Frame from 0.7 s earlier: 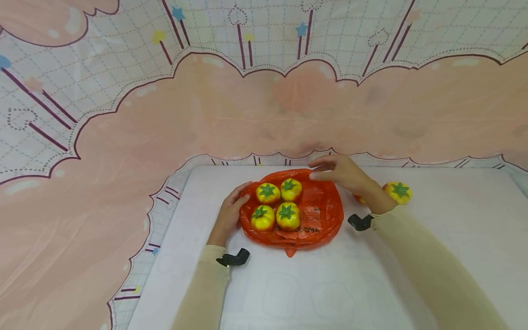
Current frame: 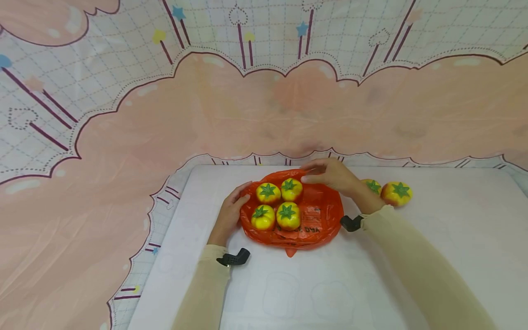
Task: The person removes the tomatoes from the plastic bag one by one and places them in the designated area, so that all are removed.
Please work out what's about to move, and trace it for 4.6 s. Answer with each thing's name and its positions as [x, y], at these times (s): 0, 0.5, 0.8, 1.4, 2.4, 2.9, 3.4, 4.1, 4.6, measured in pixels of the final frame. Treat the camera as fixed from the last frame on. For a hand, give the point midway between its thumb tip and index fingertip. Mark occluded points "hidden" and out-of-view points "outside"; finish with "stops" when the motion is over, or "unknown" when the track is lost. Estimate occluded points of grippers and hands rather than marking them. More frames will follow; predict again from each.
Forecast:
right hand: [296, 175] [290, 178] [287, 179] [283, 182] [281, 185] [281, 186] [281, 185] [284, 183] [290, 179]

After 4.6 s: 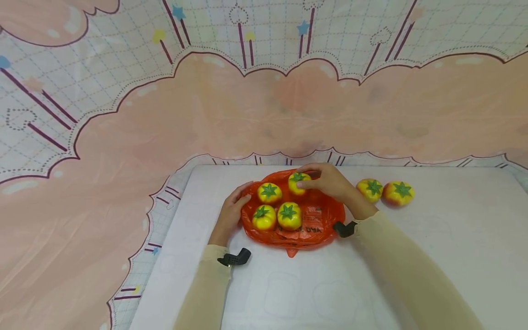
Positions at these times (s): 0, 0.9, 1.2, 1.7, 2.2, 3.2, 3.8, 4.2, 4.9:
yellow-red tomato: [299, 183] [309, 178] [313, 177] [319, 177] [326, 179] [362, 179] [374, 181] [383, 180] [403, 178]
right hand: [291, 179] [302, 173] [306, 172] [313, 172] [319, 173] [359, 171] [371, 171] [380, 170] [402, 170]

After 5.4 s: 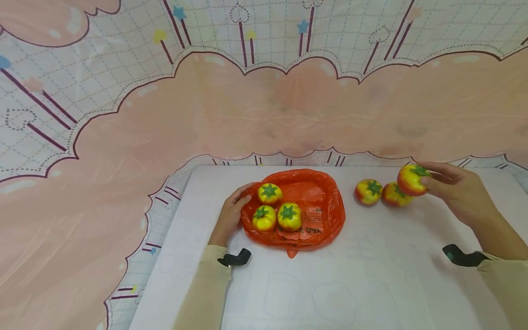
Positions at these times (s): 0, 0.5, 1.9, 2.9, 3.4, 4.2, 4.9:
yellow-red tomato: [413, 180] [425, 183] [432, 193] [431, 195] stops
right hand: [412, 171] [424, 174] [429, 184] [428, 184] stops

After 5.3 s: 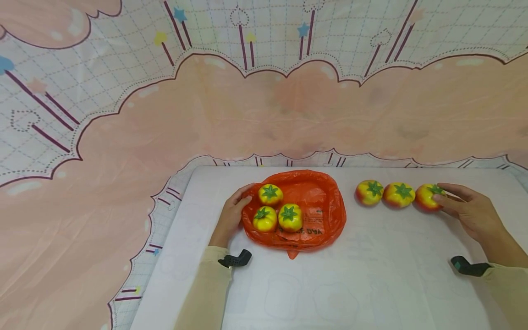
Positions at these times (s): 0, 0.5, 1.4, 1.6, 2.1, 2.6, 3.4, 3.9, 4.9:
right hand: [427, 187] [430, 188] [438, 176] [436, 172] [419, 170] [404, 168] [379, 169] [362, 169] [335, 171]

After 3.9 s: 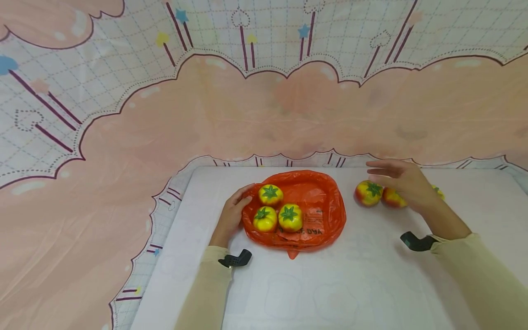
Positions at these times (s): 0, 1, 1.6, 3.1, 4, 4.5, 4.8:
right hand: [362, 170] [335, 171] [318, 173] [281, 193] [277, 206] stops

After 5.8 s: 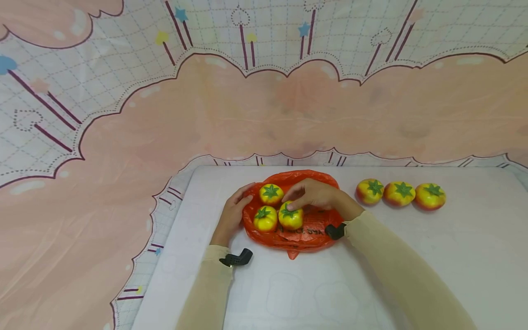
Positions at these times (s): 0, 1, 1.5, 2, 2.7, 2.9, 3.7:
yellow-red tomato: [290, 215] [297, 212] [305, 210] [311, 207] [328, 203] [334, 202] [365, 198]
right hand: [279, 206] [287, 201] [295, 199] [303, 196] [320, 192] [327, 191] [360, 186]

